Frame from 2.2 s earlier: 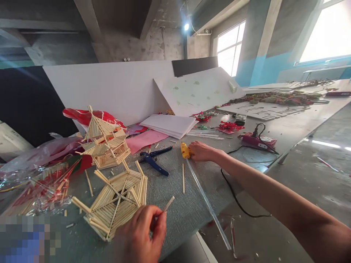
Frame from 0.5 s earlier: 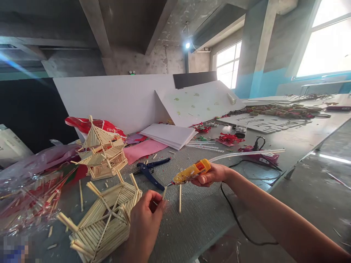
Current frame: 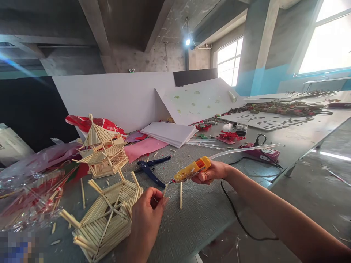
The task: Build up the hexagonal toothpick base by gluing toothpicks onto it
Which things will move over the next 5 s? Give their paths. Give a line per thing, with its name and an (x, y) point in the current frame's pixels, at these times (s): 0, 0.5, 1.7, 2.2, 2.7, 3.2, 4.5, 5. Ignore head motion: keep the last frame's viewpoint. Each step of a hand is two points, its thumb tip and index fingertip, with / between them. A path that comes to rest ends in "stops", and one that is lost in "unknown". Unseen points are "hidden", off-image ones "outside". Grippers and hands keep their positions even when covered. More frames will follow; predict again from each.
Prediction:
yellow hot glue gun: (193, 169) (193, 170) hidden hidden (106, 247) (115, 250) outside (162, 181)
short wooden stick: (165, 191) (165, 192) (162, 192) hidden outside outside outside hidden

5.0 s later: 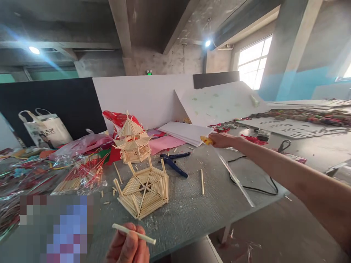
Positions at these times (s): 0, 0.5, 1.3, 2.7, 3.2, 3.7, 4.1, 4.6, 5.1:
yellow hot glue gun: (195, 168) (205, 151) stops
short wooden stick: hidden hidden (148, 210) (143, 212) (149, 209) (154, 206) (158, 204) stops

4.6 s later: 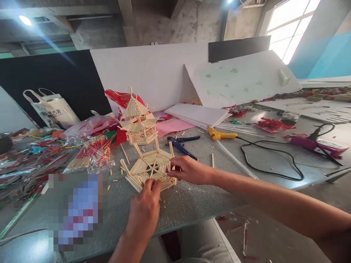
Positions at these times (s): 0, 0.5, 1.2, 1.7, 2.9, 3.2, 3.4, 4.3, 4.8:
short wooden stick: (166, 186) (165, 186) (166, 185) (160, 190) (168, 186) (168, 185) (161, 190) stops
left hand: (151, 193)/(160, 188) (150, 193)/(160, 190) (150, 194)/(157, 183) (134, 186)/(133, 179) (159, 185)/(163, 184) (160, 186)/(164, 181) (150, 203)/(151, 190) (131, 200)/(130, 196) (132, 189)/(129, 182)
right hand: (169, 175)/(170, 176) (169, 175)/(170, 177) (171, 177)/(171, 175) (184, 175)/(182, 179) (171, 175)/(172, 178) (172, 176)/(170, 176) (182, 175)/(176, 171) (200, 193)/(202, 200) (173, 223)/(177, 227)

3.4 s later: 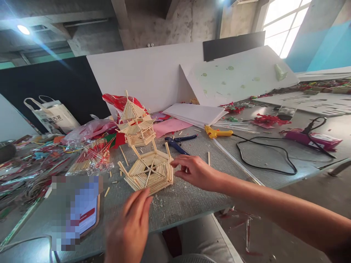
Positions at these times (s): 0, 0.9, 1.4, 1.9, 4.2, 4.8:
short wooden stick: (209, 160) (209, 160) (209, 160) (209, 160) (168, 222) (177, 167)
left hand: (146, 201)/(146, 189) (128, 199)/(128, 195) (128, 188)/(127, 182) (126, 200)/(124, 210) (161, 230)/(164, 222) (134, 184)/(135, 173)
right hand: (177, 173)/(172, 169) (194, 190)/(197, 196) (169, 219)/(172, 223) (223, 163)/(230, 178) (178, 220)/(181, 222) (189, 172)/(188, 176)

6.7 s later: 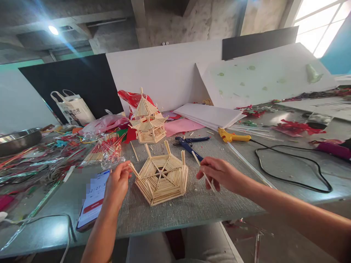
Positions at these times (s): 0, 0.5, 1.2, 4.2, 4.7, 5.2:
short wooden stick: (203, 171) (159, 146) (151, 186) (140, 168) (148, 177) (180, 144)
right hand: (200, 171)/(202, 174) (165, 153)/(164, 155) (154, 183)/(156, 182) (144, 173)/(143, 173) (153, 173)/(153, 173) (178, 144)/(179, 144)

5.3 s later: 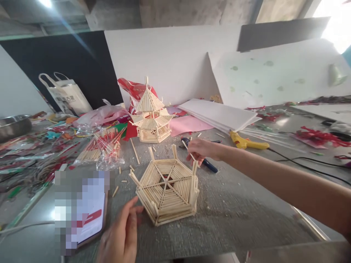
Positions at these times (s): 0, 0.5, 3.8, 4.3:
short wooden stick: (190, 153) (204, 176) (161, 149) hidden
left hand: (134, 214)/(137, 200) (134, 198)/(134, 190) (155, 148)/(151, 147) (153, 150)/(150, 149)
right hand: (188, 156)/(189, 156) (201, 175)/(200, 182) (168, 168)/(161, 171) unknown

